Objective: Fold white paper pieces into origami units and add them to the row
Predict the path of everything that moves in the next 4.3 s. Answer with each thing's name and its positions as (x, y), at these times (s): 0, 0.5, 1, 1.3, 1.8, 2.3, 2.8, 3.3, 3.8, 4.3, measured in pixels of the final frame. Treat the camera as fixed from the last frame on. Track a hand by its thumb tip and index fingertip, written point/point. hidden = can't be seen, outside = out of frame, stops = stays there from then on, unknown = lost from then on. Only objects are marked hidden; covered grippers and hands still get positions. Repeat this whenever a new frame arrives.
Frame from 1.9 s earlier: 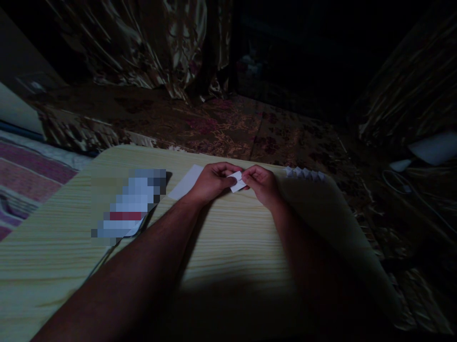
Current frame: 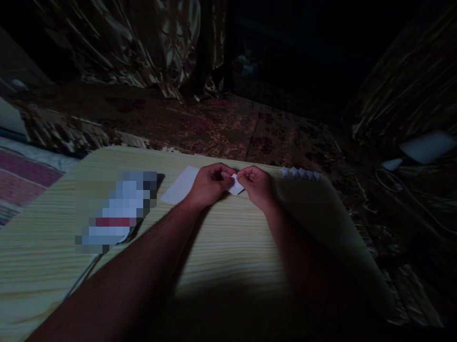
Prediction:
left hand: (237, 181)/(235, 174) (237, 181)/(233, 175) (237, 181)/(232, 176) (237, 181)/(233, 176) (237, 181)/(233, 177) (236, 182)/(233, 177) (235, 179)/(231, 174) (233, 176)/(229, 171) (232, 177)/(226, 173) (231, 175)/(224, 173)

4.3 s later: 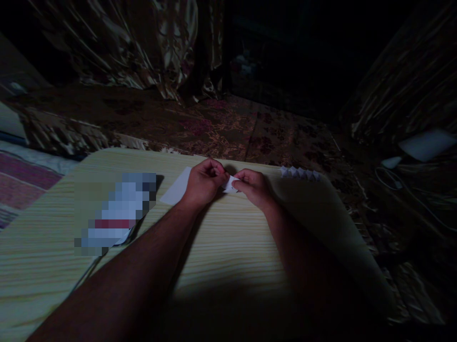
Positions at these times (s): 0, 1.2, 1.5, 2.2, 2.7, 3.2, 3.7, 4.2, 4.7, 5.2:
small folded white origami paper: (231, 185) (233, 183) (233, 184) (233, 187) (234, 184) (236, 178) (234, 178) (236, 180) stops
left hand: (230, 176)/(223, 173) (229, 178)/(223, 175) (229, 178)/(224, 174) (231, 180)/(226, 176) (229, 177)/(225, 173) (231, 175)/(230, 173) (234, 180)/(231, 179) stops

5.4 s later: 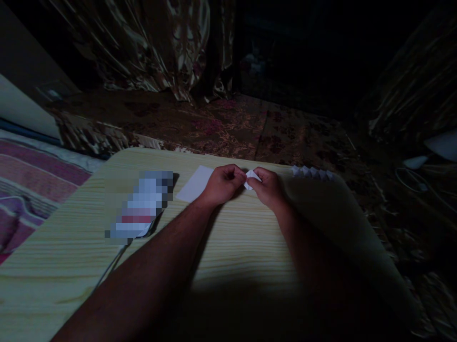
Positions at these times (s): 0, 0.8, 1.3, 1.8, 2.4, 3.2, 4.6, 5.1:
small folded white origami paper: (251, 178) (241, 164) (245, 167) (241, 169) stops
left hand: (246, 176)/(245, 179) (240, 172)/(236, 174) (245, 175)/(239, 177) (247, 175)/(245, 176) (247, 172)/(244, 177) (247, 173)/(245, 174) (248, 176)/(242, 171) (248, 177)/(242, 171)
right hand: (249, 179)/(250, 181) (255, 171)/(258, 172) (251, 172)/(254, 173) (251, 175)/(248, 175) (250, 178)/(246, 177) (248, 176)/(248, 177) stops

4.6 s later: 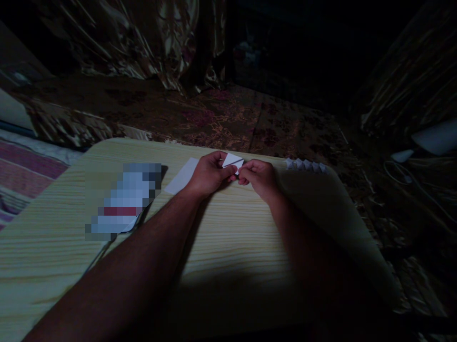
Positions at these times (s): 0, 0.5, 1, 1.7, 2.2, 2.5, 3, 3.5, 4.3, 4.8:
left hand: (240, 168)/(234, 164) (240, 169)/(234, 163) (241, 175)/(232, 158) (242, 177)/(233, 160) (241, 174)/(233, 160) (239, 171)/(233, 163) (242, 174)/(235, 164) (242, 175)/(236, 165) (241, 174)/(236, 168) (238, 171)/(233, 166)

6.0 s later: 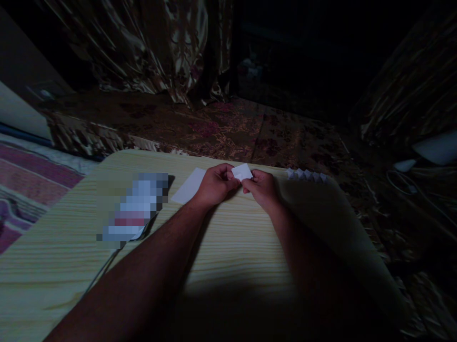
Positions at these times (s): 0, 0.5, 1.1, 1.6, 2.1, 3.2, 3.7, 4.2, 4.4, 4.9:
small folded white origami paper: (242, 172) (243, 173) (244, 174) (240, 169) (239, 178) (237, 186) (240, 186) stops
left hand: (241, 182)/(237, 176) (242, 183)/(238, 177) (244, 185)/(239, 178) (240, 180)/(236, 173) (236, 170)/(236, 171) (239, 177)/(238, 178) (241, 182)/(241, 175) stops

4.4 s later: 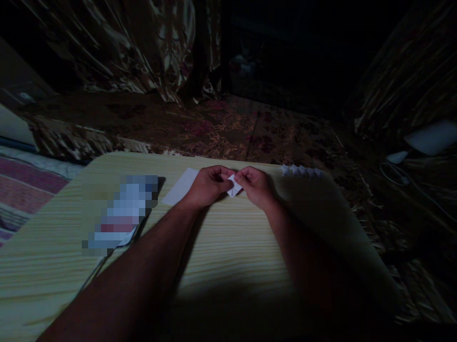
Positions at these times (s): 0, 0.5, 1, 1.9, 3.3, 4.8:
left hand: (236, 183)/(236, 176) (237, 183)/(234, 176) (235, 179)/(233, 180) (235, 179)/(233, 181) (233, 172)/(232, 179) (234, 176)/(232, 178)

